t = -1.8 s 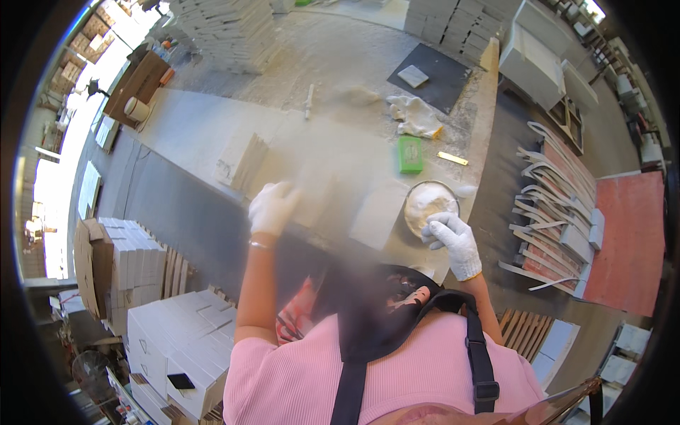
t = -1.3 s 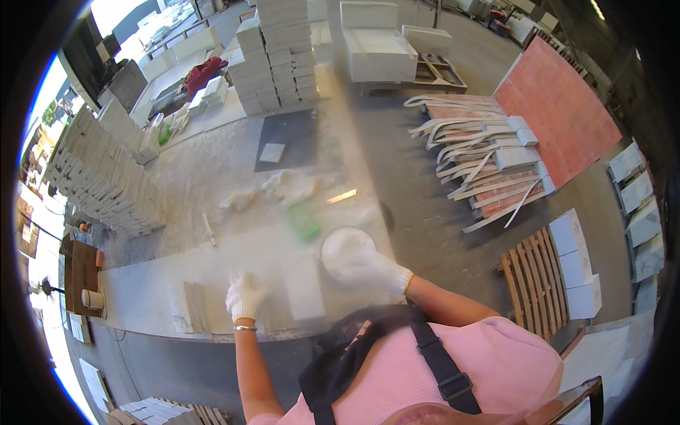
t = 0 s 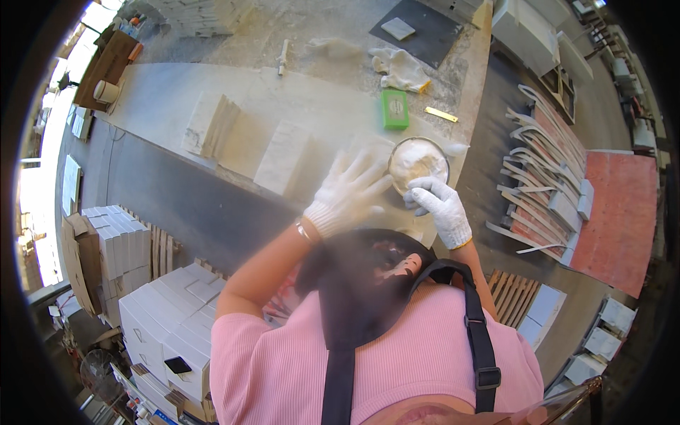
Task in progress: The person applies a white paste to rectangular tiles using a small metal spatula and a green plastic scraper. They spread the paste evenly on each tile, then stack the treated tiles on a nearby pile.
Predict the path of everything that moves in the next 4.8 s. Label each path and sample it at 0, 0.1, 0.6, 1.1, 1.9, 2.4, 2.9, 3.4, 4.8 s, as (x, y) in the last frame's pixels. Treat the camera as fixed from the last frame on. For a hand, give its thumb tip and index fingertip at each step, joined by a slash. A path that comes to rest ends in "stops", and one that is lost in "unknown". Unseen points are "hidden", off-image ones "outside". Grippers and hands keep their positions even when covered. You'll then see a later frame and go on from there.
white marble tile: (359, 178) (359, 178) (359, 178) (359, 178) (369, 174) (384, 183) (394, 189) (395, 189) hidden
small metal spatula: hidden hidden (423, 180) (439, 190) (439, 191) (439, 191) (438, 185) (435, 180) (440, 171)
left hand: (376, 209)/(386, 176) (363, 224)/(374, 195) (321, 199)/(318, 184) (362, 146)/(362, 118) (331, 184)/(347, 167) (367, 166)/(359, 142) (384, 169)/(388, 160) (383, 171)/(387, 163) unknown
right hand: (416, 192)/(410, 186) (417, 193)/(411, 187) (400, 188)/(397, 176) (402, 191)/(400, 174) (382, 195)/(381, 181) (391, 203)/(393, 184) (439, 195)/(451, 183) (447, 190)/(449, 179) (454, 183)/(451, 172)

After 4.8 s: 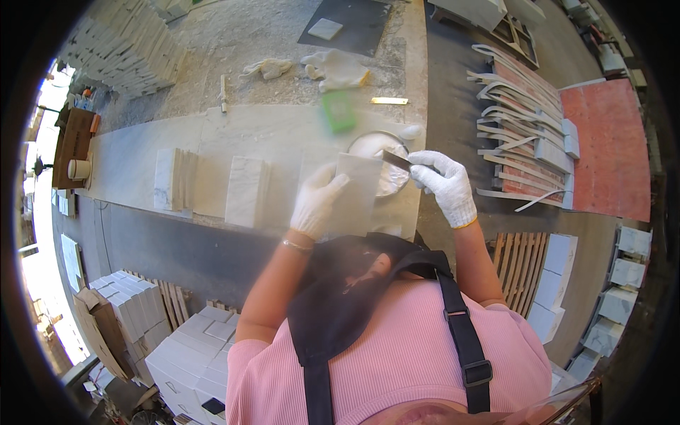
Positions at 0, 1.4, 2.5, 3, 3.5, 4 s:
small metal spatula: (397, 160) (394, 166) (402, 176) stops
small white squeeze bottle: (409, 132) (409, 132) (409, 132) (425, 131) (416, 162) (413, 165)
right hand: (415, 168)/(410, 157) (414, 172)/(409, 162) (424, 147)/(432, 136) (417, 139)/(420, 129) (414, 174)/(410, 160) (412, 176)/(407, 160)

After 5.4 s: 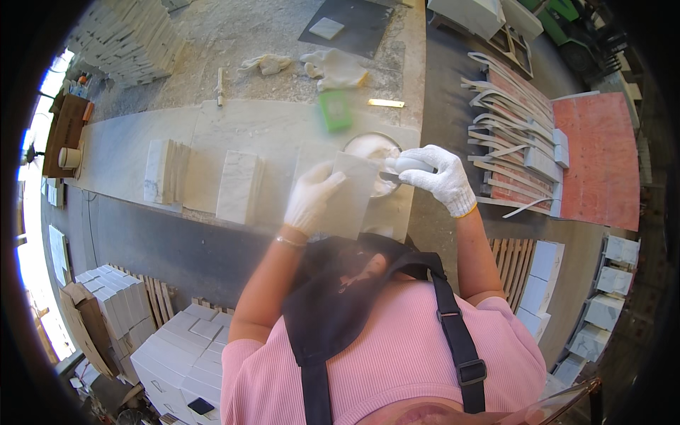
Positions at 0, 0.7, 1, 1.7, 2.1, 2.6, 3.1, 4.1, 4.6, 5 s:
white marble tile: (351, 195) (343, 196) (354, 174) (337, 197) (346, 196) (354, 194) stops
small metal spatula: (392, 177) (392, 177) (392, 177) (394, 172) (388, 166) (409, 158) (405, 163) (404, 162) (408, 168) (403, 169)
small white squeeze bottle: (410, 165) (412, 136) (403, 138) stops
left hand: (343, 175)/(344, 166) (338, 172)/(340, 165) (351, 170)/(345, 148) (327, 177)/(331, 166) (336, 177)/(339, 167) (344, 177)/(347, 163) stops
right hand: (406, 176)/(404, 162) (406, 142)/(410, 129) (400, 146)/(402, 134) (403, 175)/(403, 167) (396, 167)/(394, 162) (427, 161)/(423, 152) (424, 168)/(420, 156) (424, 167)/(420, 155) (428, 171)/(425, 159) (413, 167)/(412, 162)

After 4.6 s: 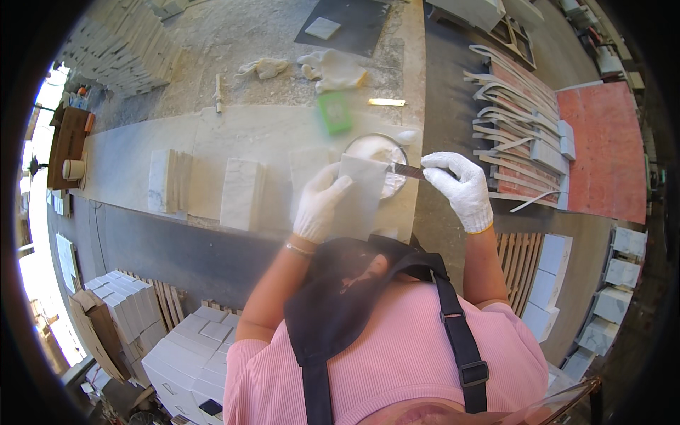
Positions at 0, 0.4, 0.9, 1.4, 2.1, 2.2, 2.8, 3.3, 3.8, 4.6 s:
white marble tile: (359, 198) (358, 196) (356, 197) (359, 197) (359, 196) (359, 196) (359, 195) (359, 195) (358, 195) (346, 182)
small white squeeze bottle: (406, 136) (406, 136) (409, 136) (420, 153) (418, 166) (418, 166) (418, 166) (419, 166) (426, 157) (407, 137)
right hand: (430, 172)/(426, 160) (415, 167)/(415, 161) (406, 147)/(416, 128) (414, 166)/(416, 143) (414, 176)/(413, 163) (414, 176)/(413, 164) unknown

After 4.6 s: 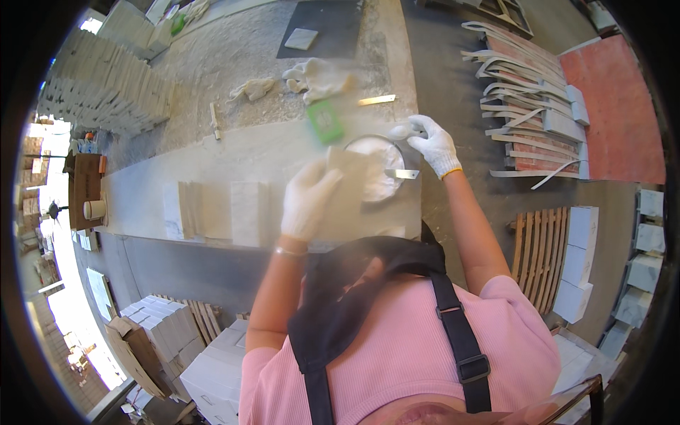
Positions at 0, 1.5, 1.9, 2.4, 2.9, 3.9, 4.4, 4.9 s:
white marble tile: (343, 189) (310, 209) (329, 204) (320, 205) (315, 214) (315, 207) (309, 201) (297, 174)
green scraper block: (325, 121) (325, 121) (325, 121) (317, 111) (417, 216) (417, 243) (399, 242) (413, 269)
left hand: (336, 174)/(333, 162) (321, 197)/(319, 182) (337, 211)/(328, 183) (340, 216)/(338, 197) (334, 227)/(335, 188) (324, 236)/(322, 190) (320, 230)/(315, 179) (322, 144)/(308, 141)
right hand: (409, 138)/(410, 122) (403, 174)/(400, 163) (369, 148)/(372, 124) (319, 124)/(319, 91) (427, 214)/(409, 181) (424, 250)/(399, 219) (406, 253)/(385, 216) (423, 273)/(406, 235)

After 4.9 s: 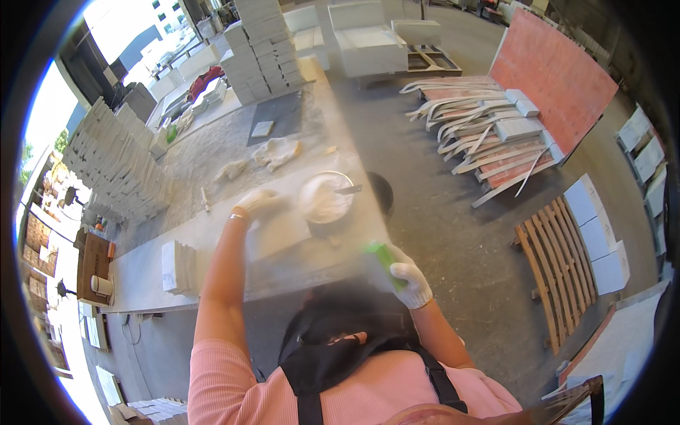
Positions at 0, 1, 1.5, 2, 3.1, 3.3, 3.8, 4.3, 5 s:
white marble tile: (274, 232) (283, 252) (290, 250) (292, 256) stops
green scraper block: (386, 266) (333, 246) (306, 232) (301, 242) (304, 238) (302, 236) (295, 230) (293, 243) (240, 184)
left hand: (288, 199)/(280, 205) (302, 243)/(289, 208) (310, 266)/(299, 226) (312, 266)/(301, 227) (309, 270)/(300, 225) stops
right hand: (396, 265)/(372, 244) (349, 244)/(351, 222) (323, 233)/(332, 208) (327, 246)/(339, 215) (327, 247)/(338, 221) (326, 245)/(336, 219) (324, 245)/(335, 215) (325, 258)/(337, 223) (290, 163)/(297, 145)

